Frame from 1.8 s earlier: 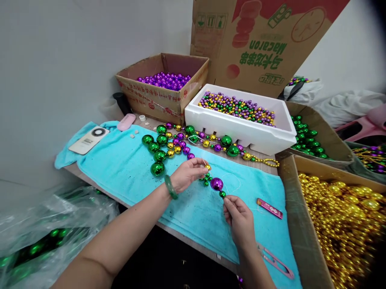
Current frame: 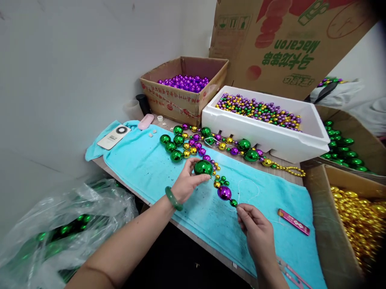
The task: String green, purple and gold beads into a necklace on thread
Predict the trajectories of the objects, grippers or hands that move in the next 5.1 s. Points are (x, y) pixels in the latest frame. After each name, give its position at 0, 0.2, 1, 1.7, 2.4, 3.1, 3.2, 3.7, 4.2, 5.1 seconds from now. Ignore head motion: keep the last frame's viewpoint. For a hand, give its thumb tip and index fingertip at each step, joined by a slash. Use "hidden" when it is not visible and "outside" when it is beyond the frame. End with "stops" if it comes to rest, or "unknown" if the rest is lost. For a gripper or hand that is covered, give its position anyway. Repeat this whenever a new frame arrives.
bead strand with needle and thread: (226, 194) (228, 195) (231, 202) (241, 205) (218, 200) (224, 206) stops
small gold bead: (217, 185) (222, 187) (229, 194) (237, 202) hidden hidden hidden hidden hidden hidden
large green bead: (203, 169) (212, 174) (223, 182) (225, 192) (215, 203) (218, 209) stops
small purple bead: hidden hidden hidden hidden hidden hidden (209, 157) (199, 152) (196, 152) (224, 196)
left hand: (210, 177)/(200, 162) (223, 187)/(210, 166) (231, 194)/(222, 172) (214, 177)/(214, 180) (205, 152)/(207, 156) (212, 167)/(213, 167) (210, 160)/(208, 157) (197, 152)/(199, 149) (195, 153)/(195, 149) (199, 179)/(204, 172)
right hand: (237, 208)/(235, 208) (236, 206)/(235, 207) (234, 208)/(232, 209) (252, 217)/(249, 209) (218, 195)/(215, 196) (232, 199)/(228, 199) (231, 200)/(227, 199) (223, 202)/(220, 201) (223, 203)/(220, 203) (226, 203)/(224, 204)

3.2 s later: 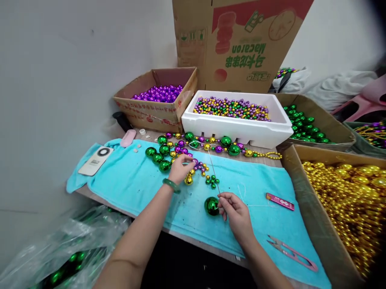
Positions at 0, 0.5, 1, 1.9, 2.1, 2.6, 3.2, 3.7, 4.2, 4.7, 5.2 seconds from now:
small purple bead: (195, 161) (183, 159) (180, 160) (214, 195) (213, 198) (210, 201) (211, 198) (213, 199) (214, 199) (212, 200) (211, 203)
medium gold bead: (188, 180) (188, 180) (188, 180) (188, 181) (178, 166) (175, 166) (182, 168) (184, 169) (186, 171) (185, 171) (204, 195)
left hand: (196, 164)/(194, 161) (181, 160)/(183, 156) (179, 161)/(179, 157) (190, 184)/(194, 177) (178, 164)/(181, 164) (172, 162)/(177, 163) (183, 168)/(185, 162) (184, 172)/(187, 161) (188, 177)/(188, 163) (187, 176)/(190, 164) (206, 182)/(209, 181)
right hand: (220, 197)/(218, 197) (214, 201)/(212, 201) (214, 202)/(212, 203) (217, 202)/(216, 203) (217, 203)/(216, 206) (214, 205)/(213, 209) (214, 203)/(213, 206) (216, 203)/(216, 206) (217, 202)/(217, 205) (215, 204)/(214, 206) (214, 206)/(213, 210)

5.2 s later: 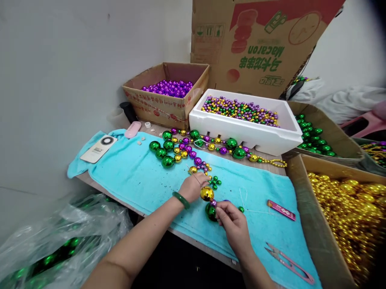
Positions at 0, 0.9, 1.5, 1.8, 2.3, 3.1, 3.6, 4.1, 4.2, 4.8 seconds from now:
bead strand with needle and thread: (212, 209) (217, 206) (216, 205) (216, 203) (219, 204) (213, 204) (211, 202) (208, 203) stops
small purple bead: (213, 203) (218, 199) (218, 198) (219, 197) (222, 197) (215, 197) (213, 197) (211, 198) stops
medium gold bead: (207, 194) (211, 189) (211, 187) (214, 187) (216, 186) (208, 187) (208, 188) (206, 190) stops
small green bead: hidden (189, 161) (192, 163) (210, 178) (210, 178) (202, 179) (202, 181) stops
medium purple bead: hidden hidden hidden hidden (196, 153) (184, 157) (188, 166) (188, 165) stops
left hand: (209, 182)/(212, 182) (187, 159)/(192, 157) (190, 160)/(192, 153) (201, 160)/(202, 159) (197, 153)/(198, 149) (186, 163)/(186, 151) (186, 166)/(188, 155) (185, 167)/(188, 158) (185, 167)/(188, 158) (184, 167)/(185, 159)
right hand: (216, 207)/(215, 211) (221, 205)/(220, 207) (221, 203)/(220, 206) (222, 202)/(221, 205) (224, 202)/(223, 205) (217, 201)/(217, 206) (214, 201)/(213, 202) (212, 202)/(212, 204) stops

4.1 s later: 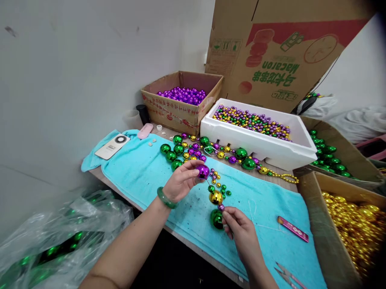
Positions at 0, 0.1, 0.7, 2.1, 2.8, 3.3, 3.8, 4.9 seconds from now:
medium gold bead: (216, 198) (215, 198) (216, 200) hidden (205, 206) (205, 206) (205, 206) hidden
medium purple bead: (203, 171) (203, 171) (201, 173) (201, 202) (201, 214) stops
small gold bead: hidden hidden hidden hidden hidden (196, 155) (194, 156) (204, 204)
left hand: (201, 172)/(203, 163) (201, 173)/(203, 163) (200, 173)/(200, 165) (200, 151)/(204, 155) (217, 176)/(218, 175) (195, 155)/(198, 152) (193, 156)/(196, 152) (184, 173)/(183, 160)
right hand: (223, 211)/(221, 213) (222, 211)/(221, 213) (221, 210)/(220, 215) (201, 197)/(200, 198) (210, 208)/(207, 208) (212, 207)/(211, 207) (212, 207)/(211, 208) (206, 208)/(206, 212)

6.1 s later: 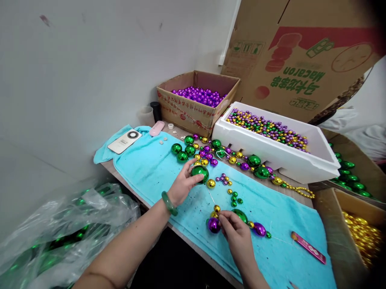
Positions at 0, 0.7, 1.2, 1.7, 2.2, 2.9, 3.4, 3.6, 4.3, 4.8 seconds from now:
bead strand with needle and thread: (232, 219) (232, 218) (231, 218) (226, 209) (234, 216) (232, 219) (226, 220) stops
medium purple bead: (214, 225) (214, 225) (214, 225) (213, 218) (212, 209) (211, 219) stops
large green bead: (200, 174) (208, 180) (217, 194) (206, 192) (205, 196) (208, 203) (218, 211) stops
small purple bead: hidden hidden hidden hidden hidden hidden (211, 158) (206, 159) (204, 158) (228, 200)
left hand: (204, 174)/(198, 160) (213, 191)/(212, 168) (221, 203)/(224, 180) (212, 164)/(216, 169) (210, 157)/(211, 161) (221, 181)/(222, 179) (210, 156)/(214, 156) (205, 156)/(210, 155) (207, 159)/(204, 155) (214, 186)/(216, 178)
right hand: (219, 214)/(217, 216) (219, 215)/(218, 216) (218, 209)/(218, 209) (216, 197)/(216, 186) (208, 194)/(205, 191) (220, 204)/(216, 207) (231, 210)/(228, 212) (229, 209)/(226, 212) (226, 209)/(223, 212) (229, 206)/(228, 208)

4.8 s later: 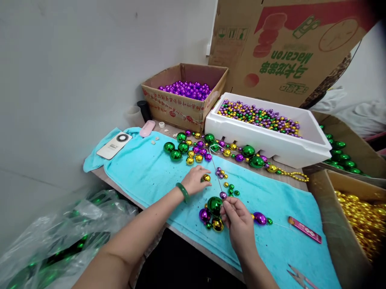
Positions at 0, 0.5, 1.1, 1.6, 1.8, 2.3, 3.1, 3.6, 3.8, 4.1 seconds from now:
bead strand with needle and thread: (220, 215) (219, 216) (218, 217) (219, 216) (219, 216) (221, 215) (224, 214) (222, 223) stops
large green bead: (215, 206) (215, 206) (215, 206) (215, 206) (215, 206) (215, 206) (215, 206) (213, 212) (214, 213) (217, 215)
small purple bead: (223, 195) (220, 199) (219, 198) (220, 196) (220, 197) (222, 197) (223, 194) (217, 202) (220, 203) (226, 201)
medium gold bead: (206, 178) (191, 153) (191, 153) (200, 158) (202, 159) (206, 158) (220, 183) (212, 190) (214, 191) (220, 190)
small green bead: hidden hidden hidden hidden hidden hidden hidden hidden (232, 189) (208, 157)
left hand: (210, 182)/(211, 174) (188, 145)/(193, 152) (188, 146)/(194, 152) (202, 159)/(202, 154) (202, 160)/(203, 154) (206, 163)/(207, 153) (218, 181)/(224, 170) (232, 202)/(233, 201) (231, 191)/(234, 189) (207, 157)/(209, 155)
right hand: (224, 201)/(224, 203) (223, 203)/(222, 207) (221, 203)/(220, 207) (222, 201)/(221, 204) (222, 202)/(221, 206) (225, 202)/(224, 205) (225, 201)/(222, 204) (222, 207)/(218, 211) (224, 207)/(220, 211) (229, 207)/(226, 210)

